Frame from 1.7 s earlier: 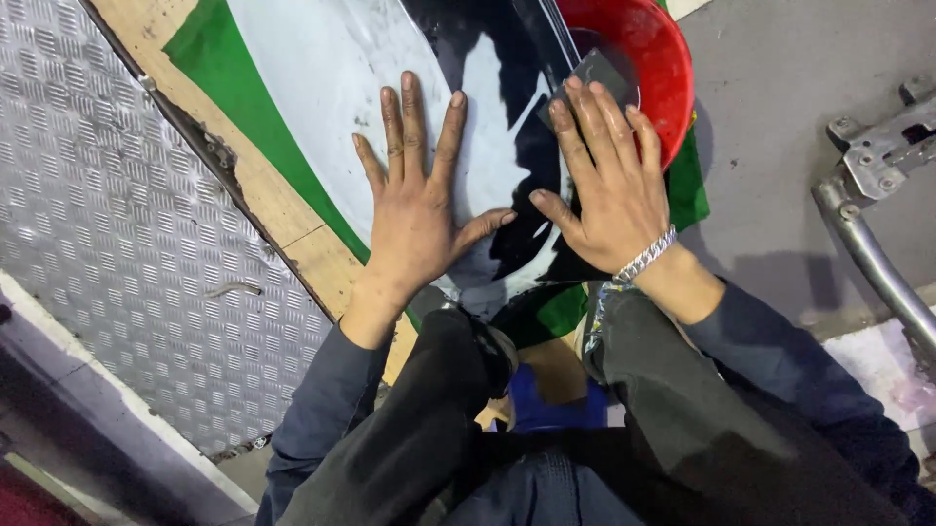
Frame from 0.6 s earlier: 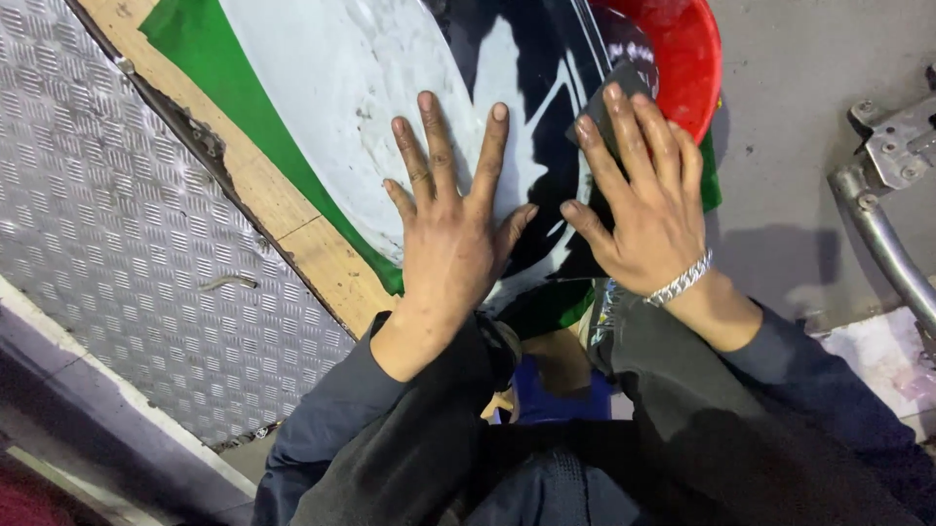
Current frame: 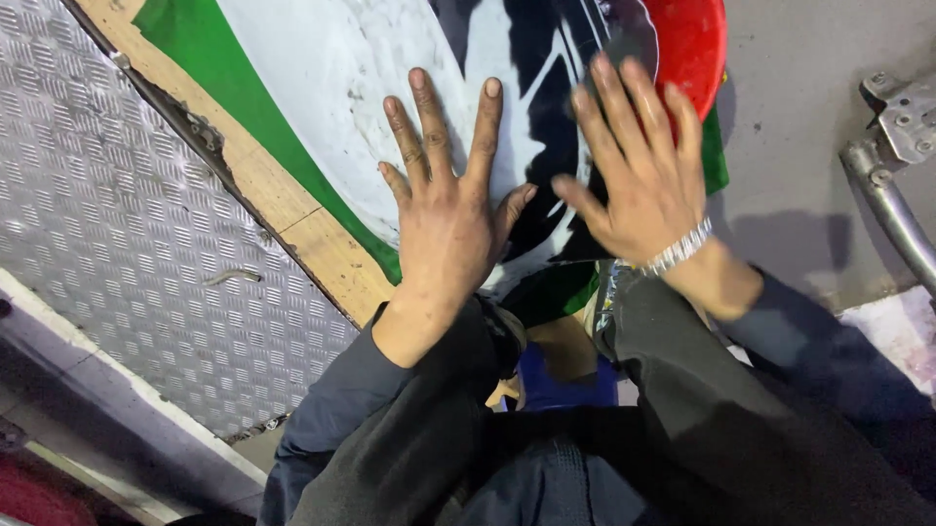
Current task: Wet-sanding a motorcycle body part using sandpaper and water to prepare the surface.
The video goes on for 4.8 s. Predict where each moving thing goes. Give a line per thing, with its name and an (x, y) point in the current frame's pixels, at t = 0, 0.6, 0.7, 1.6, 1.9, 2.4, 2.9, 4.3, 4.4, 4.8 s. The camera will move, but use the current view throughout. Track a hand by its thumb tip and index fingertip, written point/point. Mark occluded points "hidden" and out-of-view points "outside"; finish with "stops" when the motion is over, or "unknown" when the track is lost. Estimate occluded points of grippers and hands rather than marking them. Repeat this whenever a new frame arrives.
dark grey sandpaper piece: (614, 73) (604, 59) (600, 66) (592, 127) (583, 85) (597, 115) (618, 92) (649, 100) (650, 108) (619, 127)
right hand: (555, 185)/(578, 90) (547, 171)/(568, 74) (545, 194)/(570, 95) (539, 229)/(570, 130) (537, 186)/(566, 81) (557, 152)/(630, 100) (596, 125)/(655, 36) (646, 142)/(644, 97) (661, 124)/(626, 104) (619, 137)/(627, 75)

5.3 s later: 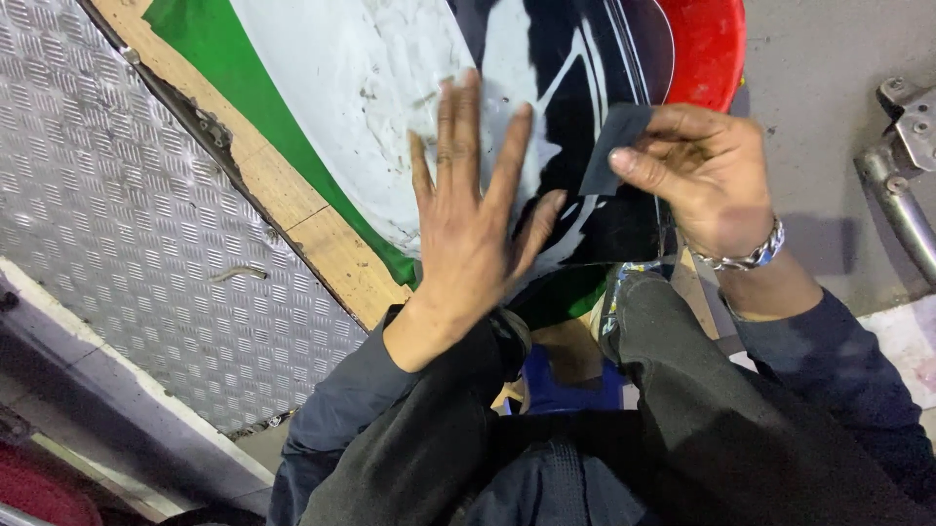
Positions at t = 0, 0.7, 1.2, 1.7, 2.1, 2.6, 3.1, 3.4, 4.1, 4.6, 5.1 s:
dark grey sandpaper piece: (614, 148) (578, 198) (585, 204) (583, 193) (631, 133) (613, 126) (590, 174) (585, 179) (569, 164) (578, 155) (608, 139)
left hand: (564, 190)/(520, 112) (561, 194)/(561, 178) (577, 216)/(567, 179) (575, 207)/(567, 183) (557, 189)/(551, 163) (552, 176)/(554, 159) (572, 187)/(555, 141) (576, 195)/(568, 182) (564, 172)/(552, 167) (577, 181)/(563, 157) (564, 189)/(576, 147)
right hand: (616, 164)/(620, 124) (603, 202)/(594, 159) (603, 194)/(596, 189) (584, 207)/(584, 181) (624, 122)/(637, 96) (608, 109)/(617, 100) (596, 164)/(609, 153) (582, 182)/(595, 158) (577, 177)/(583, 161) (583, 170)/(596, 157) (596, 154)/(613, 121)

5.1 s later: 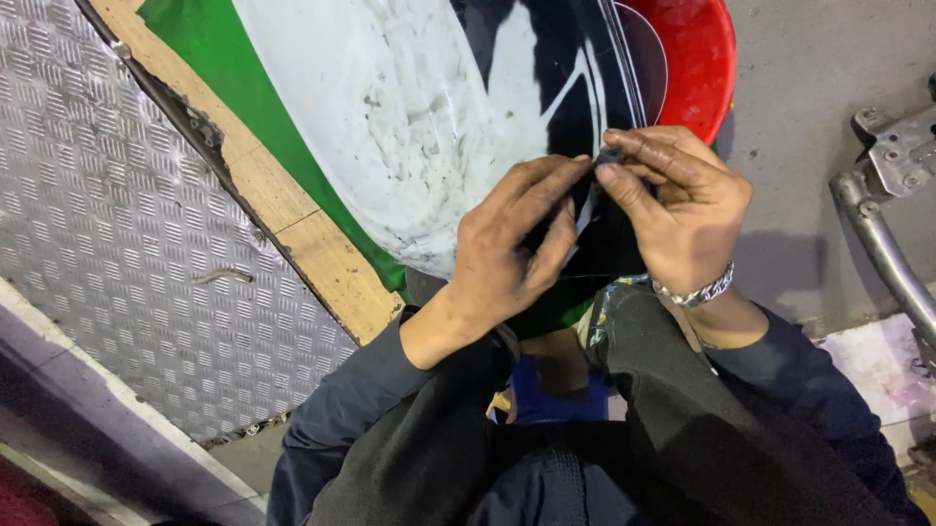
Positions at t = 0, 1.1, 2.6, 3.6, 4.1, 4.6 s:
dark grey sandpaper piece: (608, 155) (599, 115) (603, 132) (598, 155) (603, 113) (601, 152)
right hand: (596, 168)/(614, 138) (596, 114)/(609, 118) (607, 120)/(614, 125) (607, 143)/(610, 149) (611, 114)/(615, 121) (608, 140)/(613, 146)

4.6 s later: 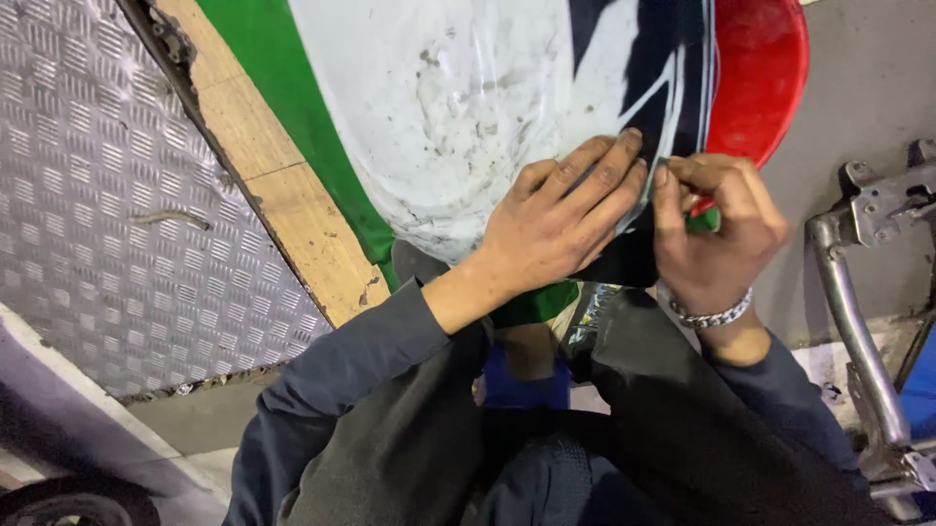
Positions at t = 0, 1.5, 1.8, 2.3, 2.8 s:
dark grey sandpaper piece: (663, 164) (679, 86) (683, 28) (680, 89) (681, 75)
right hand: (673, 153)/(677, 160) (687, 78)/(692, 84) (690, 35)/(694, 47) (688, 81)/(691, 85) (691, 68)/(692, 76)

